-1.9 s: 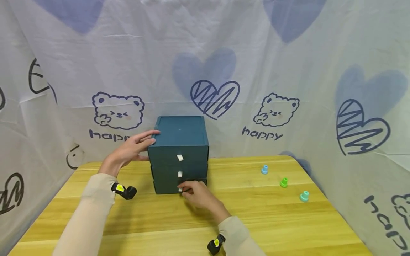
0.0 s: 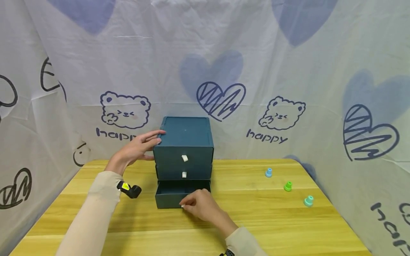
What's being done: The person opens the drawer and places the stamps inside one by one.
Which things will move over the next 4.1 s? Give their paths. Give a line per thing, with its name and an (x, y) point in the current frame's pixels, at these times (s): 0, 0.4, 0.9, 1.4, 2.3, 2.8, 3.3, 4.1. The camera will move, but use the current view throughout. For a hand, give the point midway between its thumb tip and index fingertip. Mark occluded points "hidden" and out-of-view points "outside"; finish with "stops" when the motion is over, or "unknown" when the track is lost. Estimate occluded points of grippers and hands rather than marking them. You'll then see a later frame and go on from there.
dark teal drawer with white tab: (179, 196) (181, 200) (182, 205) stops
right hand: (181, 202) (182, 210) (182, 220) (179, 227) (221, 207) (250, 197) (276, 192) (298, 191)

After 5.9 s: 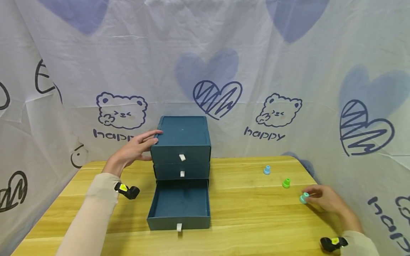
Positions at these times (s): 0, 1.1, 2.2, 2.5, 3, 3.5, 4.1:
turquoise stamp: (304, 198) (283, 192) (239, 190) (230, 190) (220, 190) (205, 189) (184, 192)
right hand: (297, 192) (277, 187) (236, 185) (226, 186) (216, 186) (202, 186) (181, 189)

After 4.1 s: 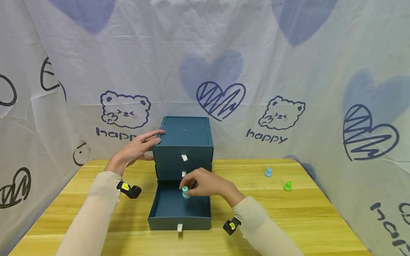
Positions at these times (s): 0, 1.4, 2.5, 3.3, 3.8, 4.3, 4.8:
turquoise stamp: (186, 193) (166, 207) stops
right hand: (183, 189) (168, 199) (223, 174) (261, 173) (269, 172) (275, 175) (282, 174)

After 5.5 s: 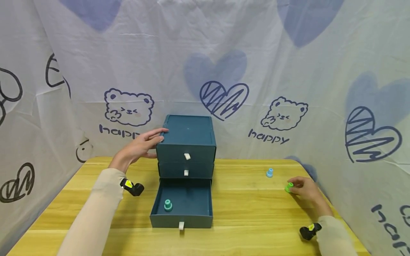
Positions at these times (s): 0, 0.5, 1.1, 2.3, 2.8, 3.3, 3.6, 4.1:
green stamp: (289, 188) (271, 183) (247, 184) (208, 187) (196, 190) (187, 194) (182, 198) (180, 199)
right hand: (283, 183) (266, 179) (242, 179) (205, 184) (194, 187) (185, 191) (179, 193) (178, 194)

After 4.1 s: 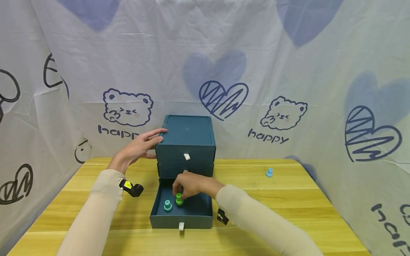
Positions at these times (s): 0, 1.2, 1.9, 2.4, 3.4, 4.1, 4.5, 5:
light blue stamp: (270, 173) (270, 173) (270, 173) (270, 173) (271, 171) (269, 174) (263, 174) (255, 175)
right hand: (177, 195) (208, 179) (244, 165) (254, 164) (265, 167) (264, 170) (259, 170) (251, 170)

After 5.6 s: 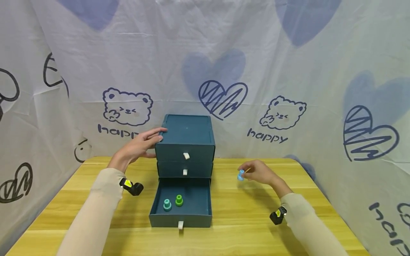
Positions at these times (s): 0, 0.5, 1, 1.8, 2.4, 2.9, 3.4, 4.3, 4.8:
light blue stamp: (241, 176) (227, 177) (214, 183) (197, 195) (194, 201) (194, 207) stops
right hand: (236, 171) (223, 174) (210, 179) (195, 191) (192, 197) (192, 199) (186, 202) (177, 228) (180, 217)

